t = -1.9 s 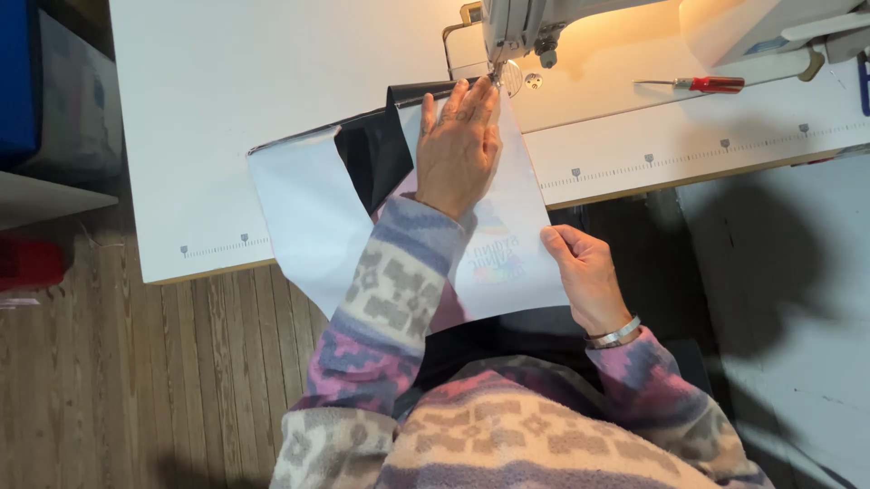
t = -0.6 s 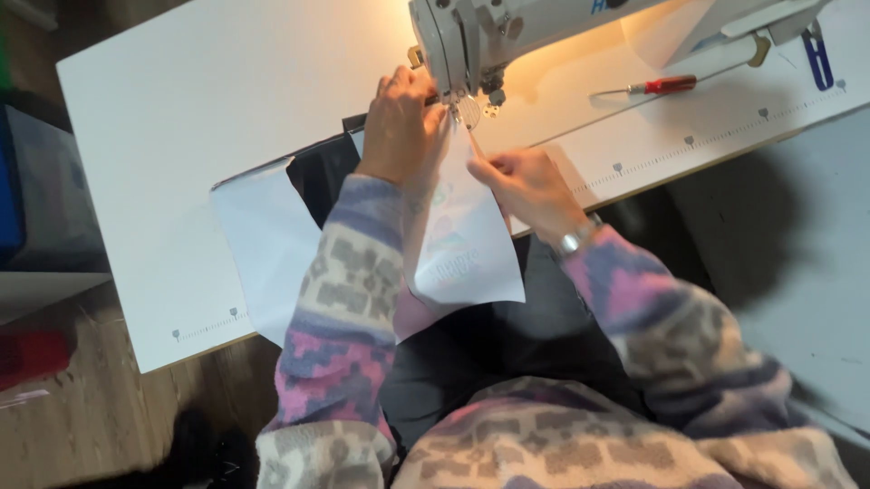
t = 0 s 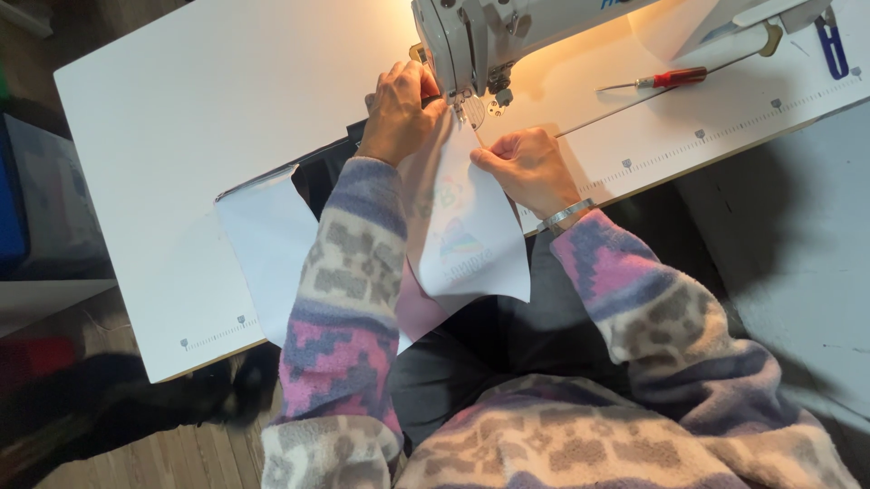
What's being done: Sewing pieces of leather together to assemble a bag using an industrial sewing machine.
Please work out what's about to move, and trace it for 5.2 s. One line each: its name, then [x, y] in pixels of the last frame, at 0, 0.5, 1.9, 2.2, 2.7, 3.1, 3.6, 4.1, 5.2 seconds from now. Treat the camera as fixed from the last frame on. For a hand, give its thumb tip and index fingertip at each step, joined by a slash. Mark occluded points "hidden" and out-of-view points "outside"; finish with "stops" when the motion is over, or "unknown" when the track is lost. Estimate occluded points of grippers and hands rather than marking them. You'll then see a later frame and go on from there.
white, pink and black leather bag piece: [415, 231] [419, 228] [418, 222] [409, 212] [418, 199] [426, 208] [422, 226] [384, 221] [382, 233]
left hand: [443, 102]/[431, 95] [449, 97]/[431, 99] [441, 86]/[431, 84] [431, 78]/[420, 76] [436, 66]/[425, 62] [433, 66]/[422, 63] [428, 59]/[420, 55] [467, 326]/[464, 272] [469, 340]/[484, 314]
right hand: [477, 154]/[486, 166] [476, 155]/[472, 141] [469, 148]/[463, 129] [468, 177]/[470, 155] [493, 219]/[487, 195] [510, 255]/[517, 237] [534, 287]/[520, 290] [535, 290]/[524, 293] [499, 174]/[499, 192]

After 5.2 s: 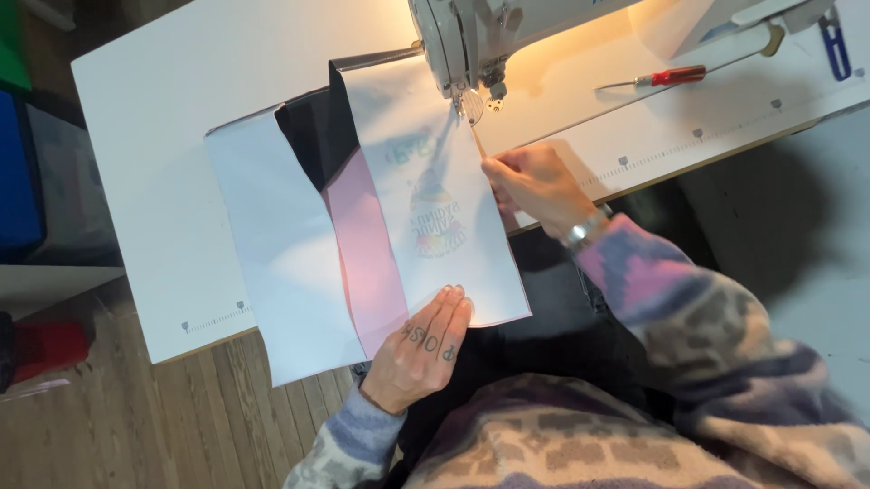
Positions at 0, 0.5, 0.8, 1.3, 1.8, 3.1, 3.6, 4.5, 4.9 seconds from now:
white, pink and black leather bag piece: [367, 217] [369, 245] [387, 211] [391, 203] [394, 199] [392, 150] [321, 132] [329, 148] [330, 144]
left hand: [448, 324]/[462, 298] [400, 169]/[411, 158] [417, 61]/[410, 43] [430, 62]/[413, 55] [436, 63]/[420, 59] [427, 7]/outside [412, 160]/[407, 109] [369, 213]/[361, 174] [370, 212]/[361, 173]
right hand: [487, 164]/[487, 182] [475, 166]/[486, 150] [476, 166]/[472, 154] [476, 167]/[470, 154] [476, 164]/[468, 150] [465, 161]/[466, 136] [487, 205]/[485, 182] [487, 209]/[497, 204] [488, 209]/[499, 216]

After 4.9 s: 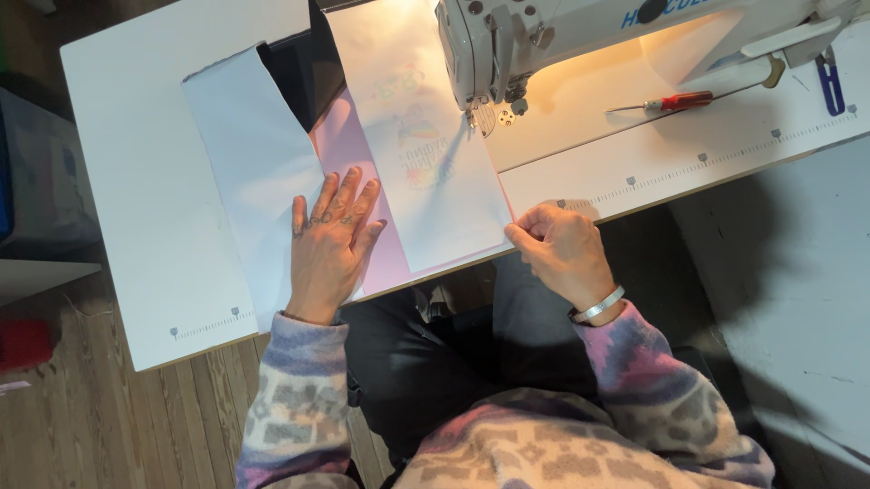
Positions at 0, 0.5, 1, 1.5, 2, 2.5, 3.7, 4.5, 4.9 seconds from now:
white, pink and black leather bag piece: [348, 152] [352, 152] [357, 152] [347, 155] [345, 169] [340, 171] [383, 161] [414, 163] [421, 148]
left hand: [384, 225]/[376, 183] [400, 231]/[390, 184] [472, 269]/[478, 217] [469, 270]/[472, 223] [455, 256]/[461, 222] [479, 263]/[466, 221] [427, 80]/[442, 65] [460, 50]/[463, 15] [469, 47]/outside
right hand: [508, 228]/[517, 236] [516, 227]/[530, 231] [527, 245]/[534, 237] [500, 259]/[502, 220] [522, 251]/[506, 234] [518, 244]/[501, 228] [481, 168]/[482, 182] [497, 186]/[500, 201] [502, 208]/[505, 242]

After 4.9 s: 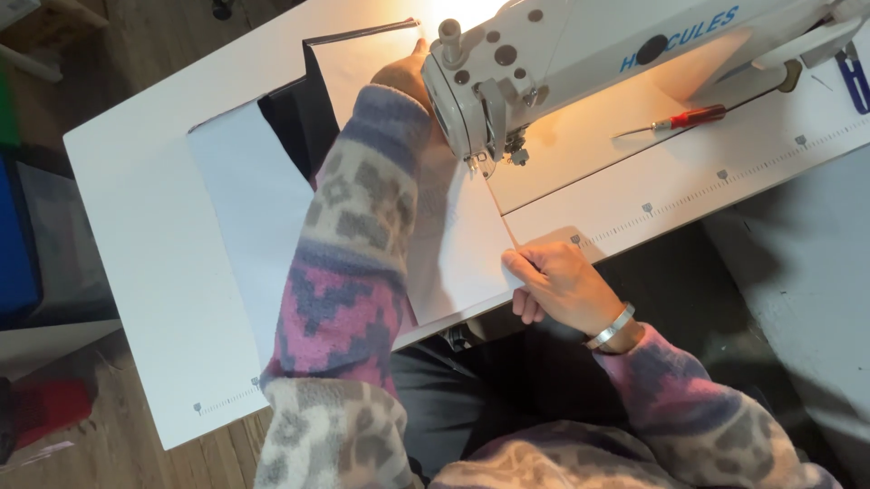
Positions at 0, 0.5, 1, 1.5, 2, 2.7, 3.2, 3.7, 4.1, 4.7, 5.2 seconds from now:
white, pink and black leather bag piece: [420, 197] [419, 197] [418, 169] [332, 139] [302, 121] [313, 96] [305, 100] [285, 125] [259, 194] [279, 259] [277, 270]
left hand: [459, 89]/[434, 46] [453, 95]/[449, 61] [453, 90]/[460, 54] [431, 106]/[437, 73] [431, 85]/[436, 61] [435, 54]/[440, 41] [414, 53]/[410, 35] [397, 53]/[383, 40] [338, 79]/[322, 75] [314, 135]/[303, 137] [301, 151]/[288, 131]
right hand: [507, 255]/[514, 289] [512, 253]/[525, 289] [502, 232]/[516, 270] [487, 206]/[502, 244] [490, 219]/[494, 205] [477, 241]/[467, 206] [501, 236]/[498, 210] [667, 143]/[723, 92] [670, 147]/[720, 94] [676, 136]/[757, 83] [661, 144]/[744, 80]

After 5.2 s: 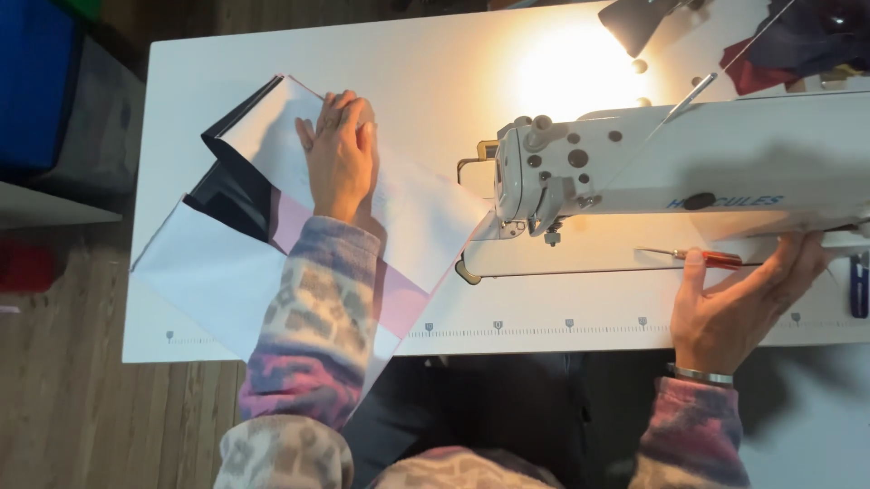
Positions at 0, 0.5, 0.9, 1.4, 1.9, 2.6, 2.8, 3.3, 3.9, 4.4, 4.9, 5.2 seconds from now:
white, pink and black leather bag piece: [299, 228] [299, 226] [285, 247] [238, 403] [173, 478] [179, 451] outside outside [594, 488] outside outside outside
left hand: [365, 131]/[361, 109] [369, 129]/[364, 104] [355, 147]/[340, 139] [215, 335]/[209, 343] [134, 422]/[132, 442] [113, 404]/[133, 421] outside outside outside [419, 447]/[377, 483] outside outside
right hand: [691, 260]/[788, 238] [690, 266]/[787, 234] [691, 270]/[781, 237] [585, 290]/[650, 269] [336, 409]/[349, 397] [367, 460]/[349, 444] outside/[341, 475] outside outside outside outside outside

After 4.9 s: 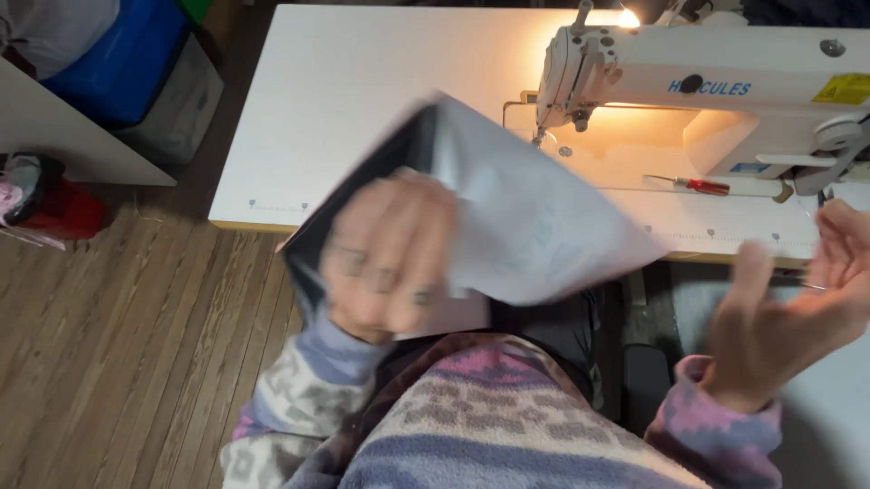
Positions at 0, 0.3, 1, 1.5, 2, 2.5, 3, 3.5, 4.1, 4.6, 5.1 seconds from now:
white, pink and black leather bag piece: [469, 224] [437, 257] [421, 278] [426, 281] [439, 272] [450, 285] [472, 290] [465, 285] [505, 287] [594, 258] [617, 264]
left hand: [437, 206]/[443, 190] [532, 248]/[540, 216] [498, 263]/[505, 241] [490, 269]/[501, 243] [474, 265]/[479, 243] [499, 313]/[488, 291] [492, 309]/[505, 312] [489, 301]/[496, 303] [451, 307]/[440, 260] [456, 230]/[463, 211] [484, 245]/[499, 207]
right hand: [749, 258]/[812, 231] [505, 245]/[547, 193] [525, 244]/[541, 229] [504, 257]/[525, 232] [504, 272]/[509, 250] [518, 290]/[521, 276] [519, 248]/[513, 243] [503, 240]/[497, 229] [632, 284]/[611, 255] [728, 302]/[724, 264] [542, 274]/[550, 240]

